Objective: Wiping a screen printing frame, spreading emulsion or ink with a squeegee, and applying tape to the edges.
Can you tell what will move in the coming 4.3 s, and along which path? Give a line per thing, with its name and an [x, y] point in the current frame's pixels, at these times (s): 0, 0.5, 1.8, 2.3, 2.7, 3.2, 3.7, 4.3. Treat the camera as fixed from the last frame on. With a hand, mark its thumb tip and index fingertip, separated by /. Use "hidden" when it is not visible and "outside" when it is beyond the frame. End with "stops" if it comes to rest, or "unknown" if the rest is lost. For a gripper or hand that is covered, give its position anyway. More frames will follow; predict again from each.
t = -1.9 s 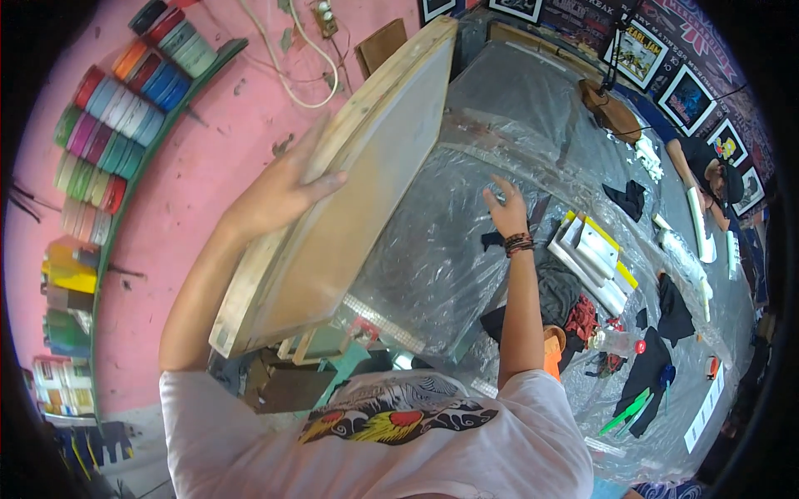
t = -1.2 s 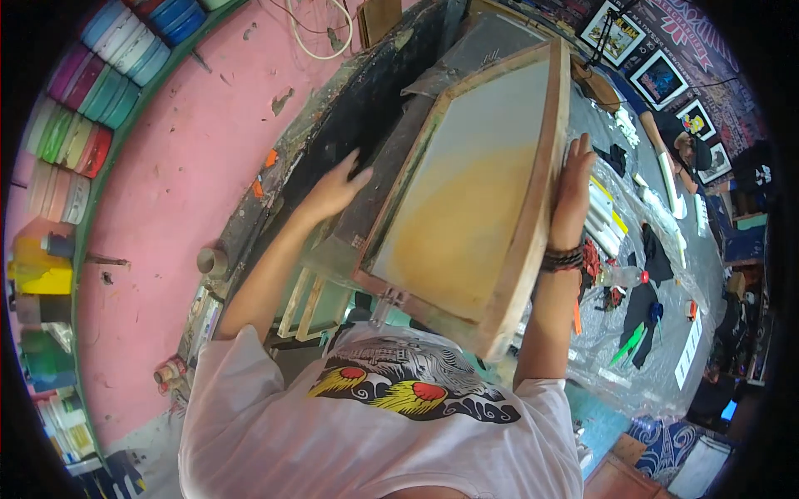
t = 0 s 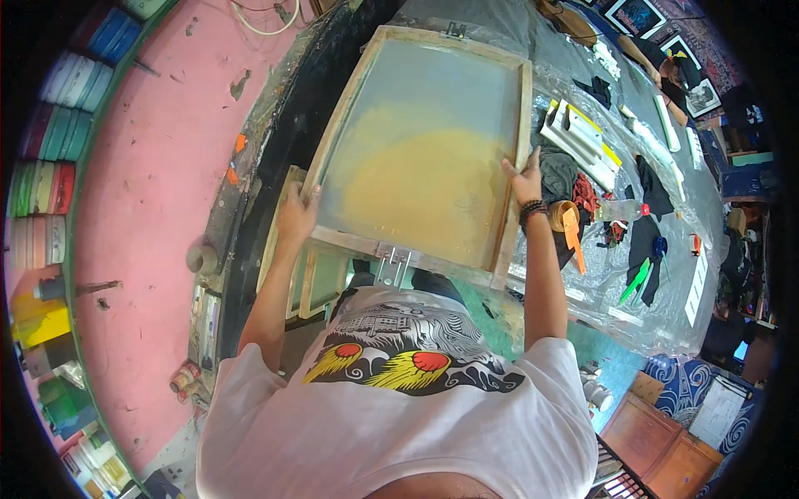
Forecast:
wooden screen printing frame: [424, 156] [405, 151] [408, 154] [397, 147] [404, 158] stops
clear plastic bottle with red cap: [622, 210] [622, 210] [622, 210] [622, 210] [625, 203] [575, 162] [422, 191] [419, 216]
left hand: [319, 188]/[300, 187] [305, 180]/[290, 179] [287, 180]/[283, 182] [295, 215]/[273, 213] [306, 262]/[286, 260] [309, 255]/[291, 252] [295, 241]/[285, 237] [283, 232]/[279, 228]
right hand: [503, 161]/[535, 147] [483, 155]/[514, 144] [507, 222]/[508, 213] [606, 227]/[616, 233] [611, 205]/[620, 204] [586, 190]/[587, 175] [480, 210]/[480, 185] [486, 242]/[486, 213]

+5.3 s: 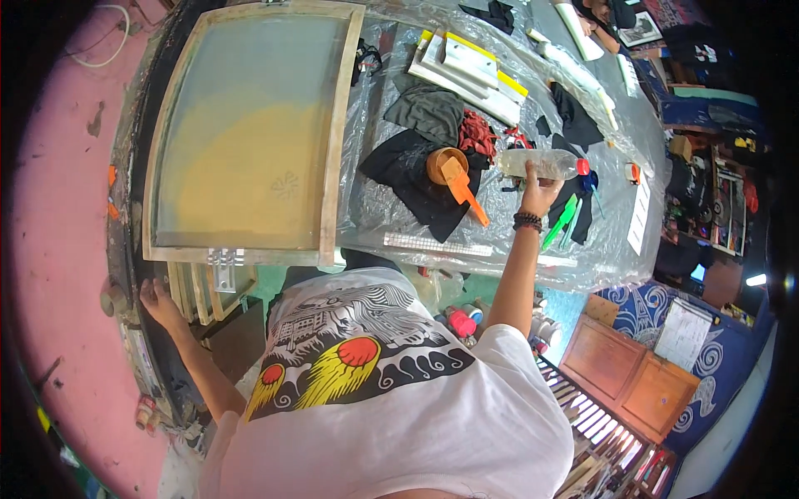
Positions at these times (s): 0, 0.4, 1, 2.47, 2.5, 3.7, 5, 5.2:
small frayed black rag: [366, 60] [366, 60] [366, 60] [374, 56] [374, 54] [480, 89] [349, 82] [357, 85]
left hand: [154, 279]/[147, 277] [182, 290]/[170, 290] [172, 305]/[163, 304] [361, 70]/[367, 59] [359, 67]/[366, 56] [409, 81]/[405, 85] [163, 277]/[161, 274] [210, 267]/[220, 272]
right hand: [529, 162]/[549, 163] [518, 153]/[539, 156] [377, 82]/[385, 46] [394, 127]/[390, 119] [390, 130]/[387, 123] [474, 106]/[469, 77] [326, 75]/[324, 70] [342, 92]/[342, 89]

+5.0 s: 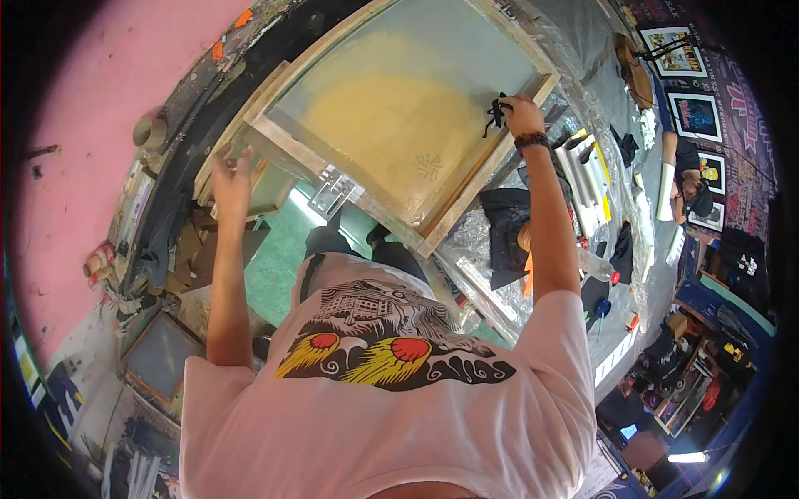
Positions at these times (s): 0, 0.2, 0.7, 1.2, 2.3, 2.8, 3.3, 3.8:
small frayed black rag: [497, 114] [496, 118] [422, 196] [495, 120] [408, 196] [456, 121] [475, 101] [445, 122]
left hand: [241, 151]/[234, 146] [300, 178]/[295, 187] [332, 185]/[340, 188] [332, 184]/[347, 201] [328, 186]/[342, 204] [331, 183]/[343, 202] stops
right hand: [503, 103]/[503, 97] [495, 120]/[494, 117] [420, 206]/[420, 193] [502, 116]/[498, 113] [414, 202]/[398, 191] [456, 127]/[454, 122] [473, 97]/[474, 93] [451, 126]/[446, 116]

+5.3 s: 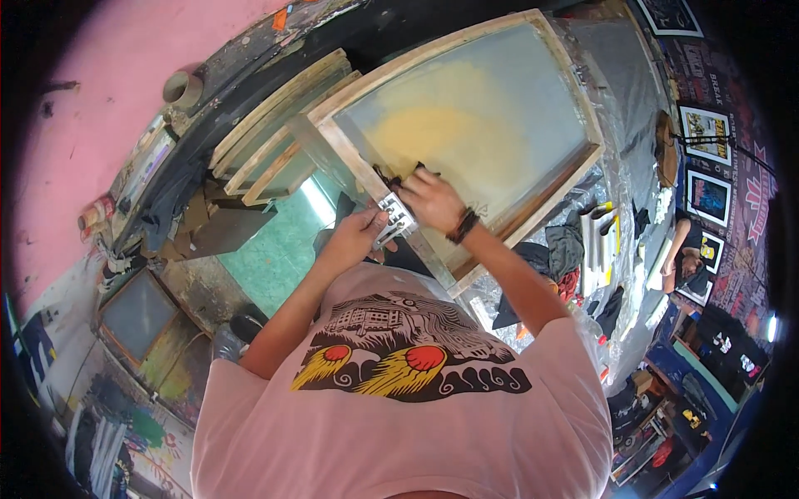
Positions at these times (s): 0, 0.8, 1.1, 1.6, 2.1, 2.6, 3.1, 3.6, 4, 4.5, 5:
small frayed black rag: [406, 178] [413, 131] [471, 107] [416, 128] [417, 85] [389, 108] [389, 142] [399, 157] [412, 163] [416, 168] [413, 174]
left hand: [386, 214]/[392, 223] [392, 216]/[394, 219] [395, 216]/[398, 220] [343, 121]/[311, 113] [348, 114]/[319, 107] [344, 121]/[314, 113] [341, 122]/[310, 114] [340, 120]/[309, 116] [339, 122]/[308, 117] [339, 118]/[311, 110] [335, 121]/[308, 116]
right hand: [410, 194]/[399, 184] [427, 149]/[419, 133] [474, 126]/[470, 109] [428, 150]/[410, 132] [423, 99]/[410, 80] [399, 131]/[381, 112] [397, 163]/[388, 134] [411, 173]/[399, 150] [417, 187]/[415, 159] [415, 197]/[400, 181] [425, 198]/[411, 184]

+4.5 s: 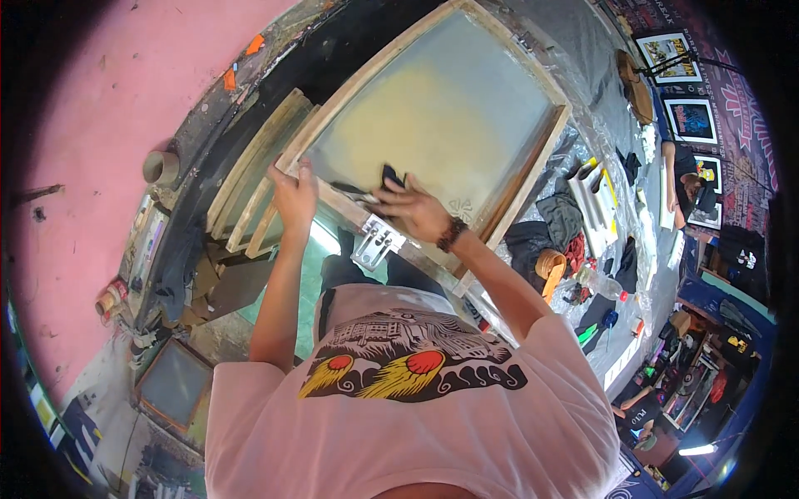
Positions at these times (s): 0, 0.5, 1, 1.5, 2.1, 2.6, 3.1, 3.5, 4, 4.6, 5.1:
small frayed black rag: [390, 185] [389, 191] [411, 210] [469, 211] [444, 233] [420, 217] [435, 245] [491, 175] [468, 232] [479, 197] [460, 200]
left hand: [305, 160]/[279, 159] [302, 164]/[278, 165] [304, 160]/[275, 162] [303, 158]/[264, 164] [298, 159]/[275, 158] [303, 156]/[271, 159] [300, 160]/[262, 168] [301, 156]/[271, 159] [300, 157]/[274, 156] [300, 159]/[269, 162] [300, 161]/[261, 169]
right hand: [397, 213]/[379, 201] [407, 210]/[390, 201] [413, 233]/[397, 228] [472, 225]/[465, 221] [458, 248]/[456, 241] [433, 229]/[434, 229] [438, 261]/[434, 253] [495, 177]/[495, 165] [487, 221]/[480, 215] [478, 214]/[477, 214] [466, 214]/[469, 213]

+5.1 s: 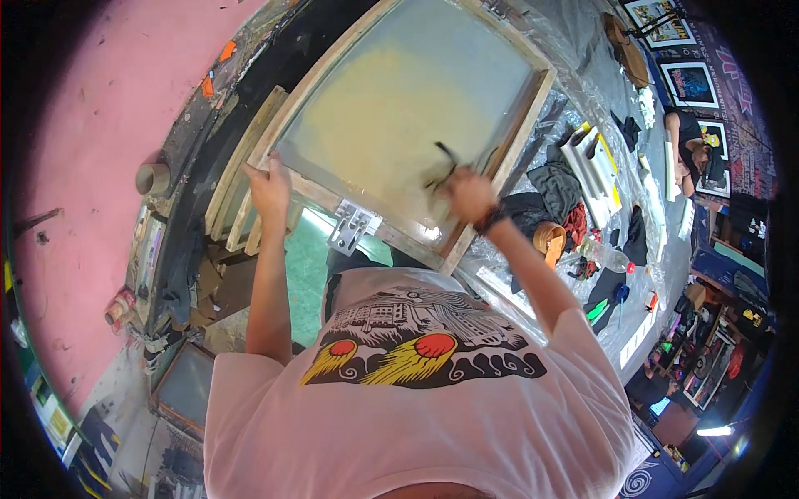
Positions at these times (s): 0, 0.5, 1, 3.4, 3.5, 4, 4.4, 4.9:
small frayed black rag: [446, 177] [503, 109] [433, 217] [432, 228] [456, 205] [429, 228] [465, 153] [489, 116]
left hand: [275, 155]/[242, 167] [276, 151]/[250, 161] [275, 156]/[242, 168] [273, 154]/[250, 163] [276, 151]/[254, 159] [271, 152]/[248, 160] [270, 154]/[249, 160] [269, 146]/[235, 149]
right hand: [453, 191]/[456, 191] [514, 105]/[510, 102] [443, 234]/[438, 229] [445, 229]/[443, 228] [460, 205]/[458, 203] [431, 233]/[429, 232] [467, 161]/[464, 155] [487, 122]/[481, 115]

